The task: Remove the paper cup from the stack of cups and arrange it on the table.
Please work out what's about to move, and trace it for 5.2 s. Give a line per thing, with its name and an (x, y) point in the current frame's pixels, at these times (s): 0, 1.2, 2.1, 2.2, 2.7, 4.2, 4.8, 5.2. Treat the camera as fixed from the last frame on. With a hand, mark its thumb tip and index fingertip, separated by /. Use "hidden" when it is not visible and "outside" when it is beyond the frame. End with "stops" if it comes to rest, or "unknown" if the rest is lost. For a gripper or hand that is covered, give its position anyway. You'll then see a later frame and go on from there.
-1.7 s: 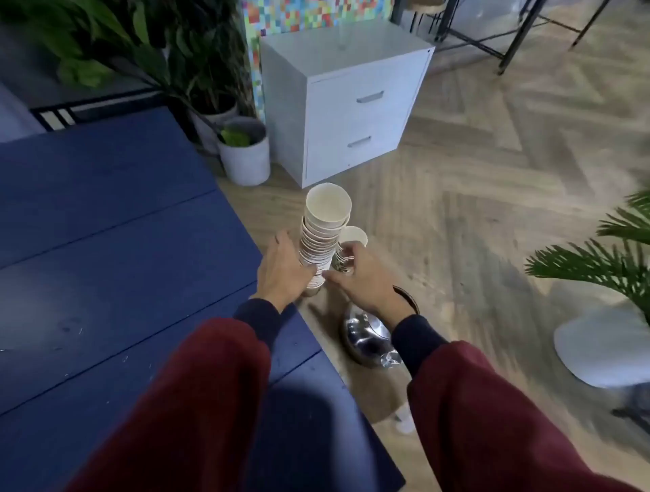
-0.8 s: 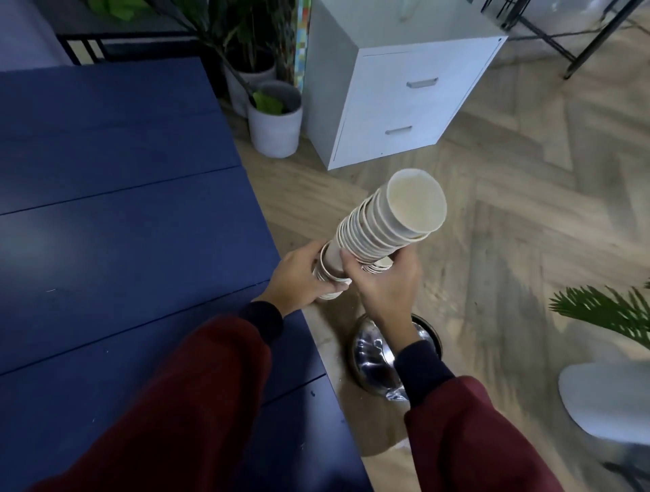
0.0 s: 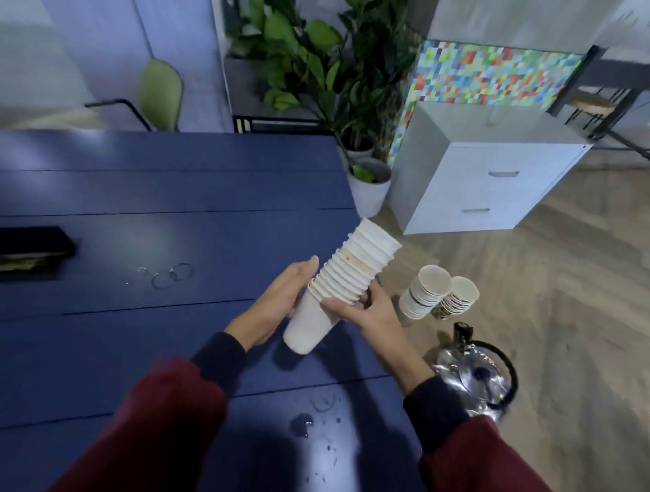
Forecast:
stack of white paper cups: (340, 286) outside (96, 365) (92, 367) (14, 387) outside outside (10, 389)
white paper cup: hidden (72, 291) (225, 260) stops
white paper cup: hidden hidden hidden hidden (118, 286) (172, 269) stops
white paper cup: hidden hidden hidden hidden hidden hidden (74, 328) (170, 301)
left hand: (318, 257)/(326, 268) outside/(20, 330) (122, 338)/(131, 315) (120, 340)/(130, 317) (51, 354)/(65, 327) (29, 346)/(45, 333) (39, 361)/(57, 343) (50, 352)/(60, 341)
right hand: (326, 305)/(340, 277) (48, 278)/(51, 296) (159, 282)/(162, 288) (142, 298)/(140, 314) (129, 274)/(125, 286) (103, 285)/(104, 273) (71, 317)/(71, 333) (148, 314)/(157, 310)

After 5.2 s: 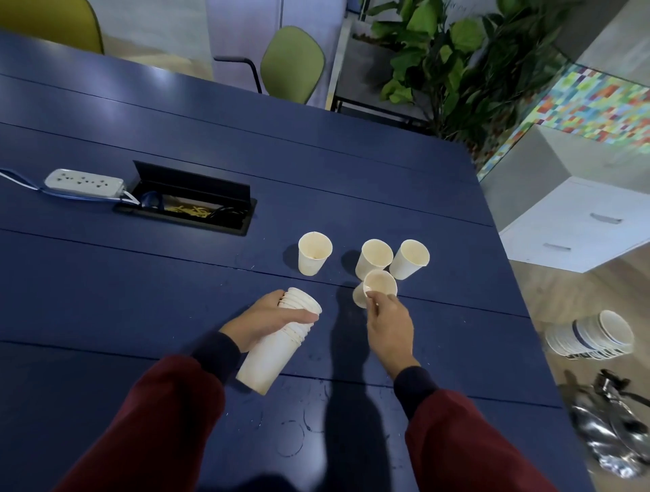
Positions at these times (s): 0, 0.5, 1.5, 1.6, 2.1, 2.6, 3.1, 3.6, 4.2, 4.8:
stack of white paper cups: (278, 340) (274, 343) (269, 348) (269, 346) (255, 347) (246, 356) (279, 383) (361, 381) (383, 364) (372, 399)
white paper cup: hidden hidden hidden hidden hidden hidden hidden (414, 316) (428, 298) (426, 298)
left hand: (319, 317)/(308, 305) (315, 323)/(313, 315) (308, 316)/(302, 315) (306, 315)/(304, 314) (292, 305)/(292, 309) (273, 306)/(276, 325) (325, 352)/(317, 353) (400, 336)/(386, 355) (405, 323)/(398, 337) (412, 381)/(384, 366)
right hand: (371, 298)/(369, 295) (312, 295)/(316, 314) (321, 294)/(321, 301) (303, 299)/(309, 318) (303, 269)/(310, 292) (305, 304)/(300, 290) (319, 333)/(331, 359) (443, 321)/(439, 334) (430, 312)/(425, 305) (426, 337)/(425, 347)

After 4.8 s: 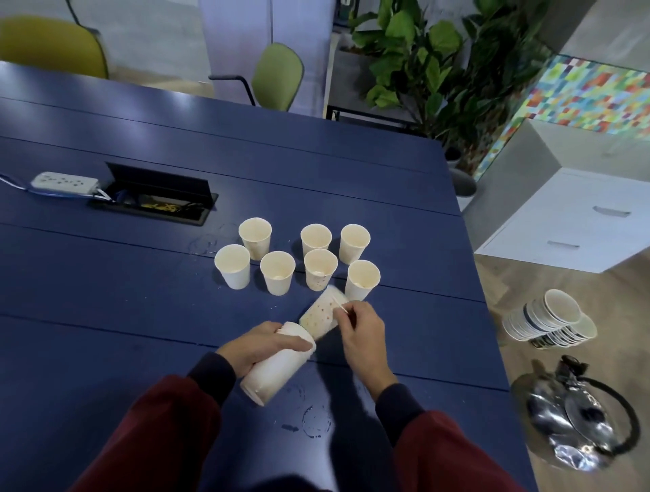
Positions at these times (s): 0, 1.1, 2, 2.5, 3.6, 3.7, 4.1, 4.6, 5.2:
stack of white paper cups: (277, 363) (231, 365) (195, 355) (178, 352) (258, 377) (273, 382) (326, 383) (337, 366) (328, 369)
white paper cup: hidden (259, 319) (290, 314) stops
white paper cup: hidden hidden hidden (250, 284) (238, 304) stops
white paper cup: hidden hidden hidden hidden hidden (302, 351) (398, 315) (383, 317) (383, 312)
left hand: (314, 346)/(299, 336) (263, 348)/(254, 339) (221, 342)/(212, 332) (207, 340)/(187, 322) (284, 387)/(286, 365) (299, 393)/(298, 370) (349, 394)/(339, 360) (367, 387)/(334, 332) (437, 344)/(430, 324)
right hand: (339, 308)/(339, 318) (274, 310)/(273, 325) (209, 319)/(223, 347) (244, 283)/(250, 301) (285, 338)/(287, 365) (315, 338)/(316, 367) (405, 323)/(402, 329) (382, 334)/(380, 323) (467, 361)/(466, 350)

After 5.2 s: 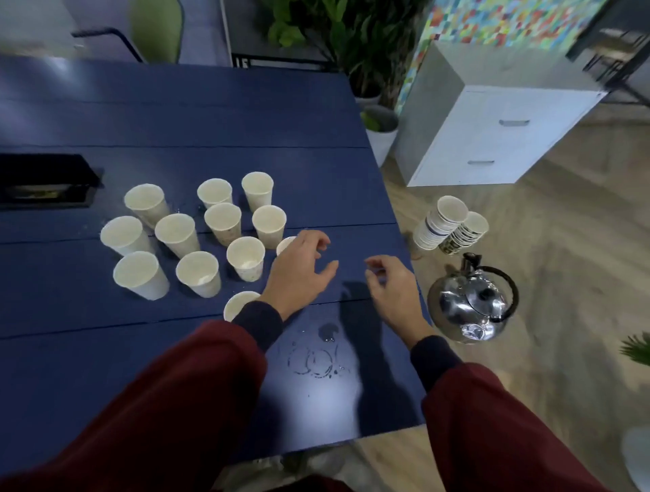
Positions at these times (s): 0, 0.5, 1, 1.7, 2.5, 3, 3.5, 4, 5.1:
stack of patterned paper cups: (439, 223) (439, 223) (448, 218) (456, 207) (97, 348) (51, 337) (11, 311) outside outside
orange and blue paper cup: hidden hidden hidden (466, 163) (116, 227) (66, 231) (37, 218) (17, 196) (87, 197)
left hand: (335, 263)/(327, 246) (417, 253)/(407, 227) (434, 254)/(432, 225) (458, 235)/(441, 215) (127, 306)/(79, 236) (79, 291)/(40, 244) (50, 276)/outside outside (10, 253)/outside
right hand: (370, 273)/(368, 264) (443, 241)/(467, 229) (456, 217)/(460, 217) (491, 160)/(489, 169) (127, 225)/(138, 250) (63, 224)/(84, 249) (26, 204)/(53, 226) outside/(10, 197) (15, 211)/(26, 207)

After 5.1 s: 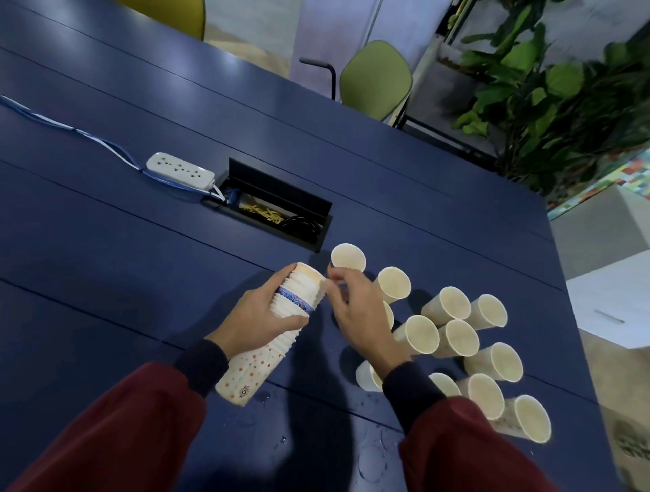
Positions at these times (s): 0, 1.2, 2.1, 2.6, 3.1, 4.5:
stack of patterned paper cups: (272, 333) (262, 351) (283, 393) (243, 391) (311, 414) outside
white paper cup: hidden hidden (343, 325) (338, 361) (357, 402) (357, 402)
left hand: (306, 318)/(298, 261) (297, 325)/(280, 273) (328, 380)/(325, 323) (286, 357)/(269, 325) (364, 390)/(357, 347) (542, 484)/(494, 433)
right hand: (328, 281)/(328, 274) (337, 321)/(333, 309) (361, 314)/(359, 344) (339, 370)/(339, 379) (391, 371)/(381, 361) outside/(575, 479)

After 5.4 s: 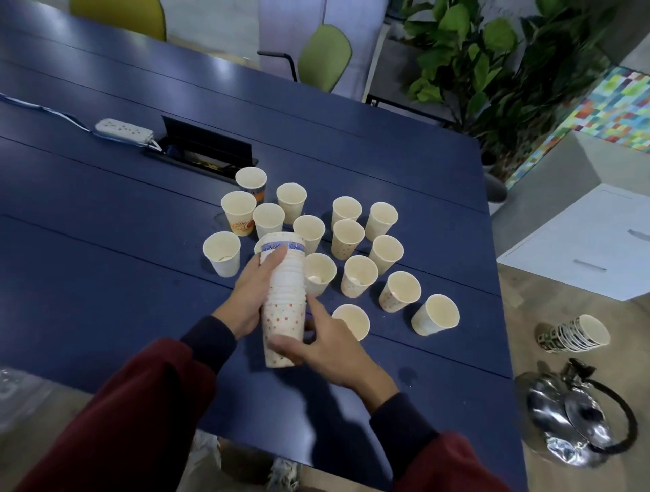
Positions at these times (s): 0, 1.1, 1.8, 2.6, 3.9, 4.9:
stack of patterned paper cups: (282, 299) (251, 333) (185, 334) (216, 325) (319, 368) (252, 220)
orange and blue paper cup: hidden hidden hidden (265, 290) (357, 318) (341, 162)
left hand: (287, 246)/(290, 252) (286, 301)/(281, 274) (219, 298)/(222, 286) (263, 308)/(270, 282) (362, 329)/(361, 329) (274, 164)/(276, 189)
right hand: (271, 336)/(296, 288) (293, 274)/(300, 290) (271, 306)/(269, 312) (278, 287)/(266, 303) (374, 322)/(362, 329) (340, 178)/(336, 180)

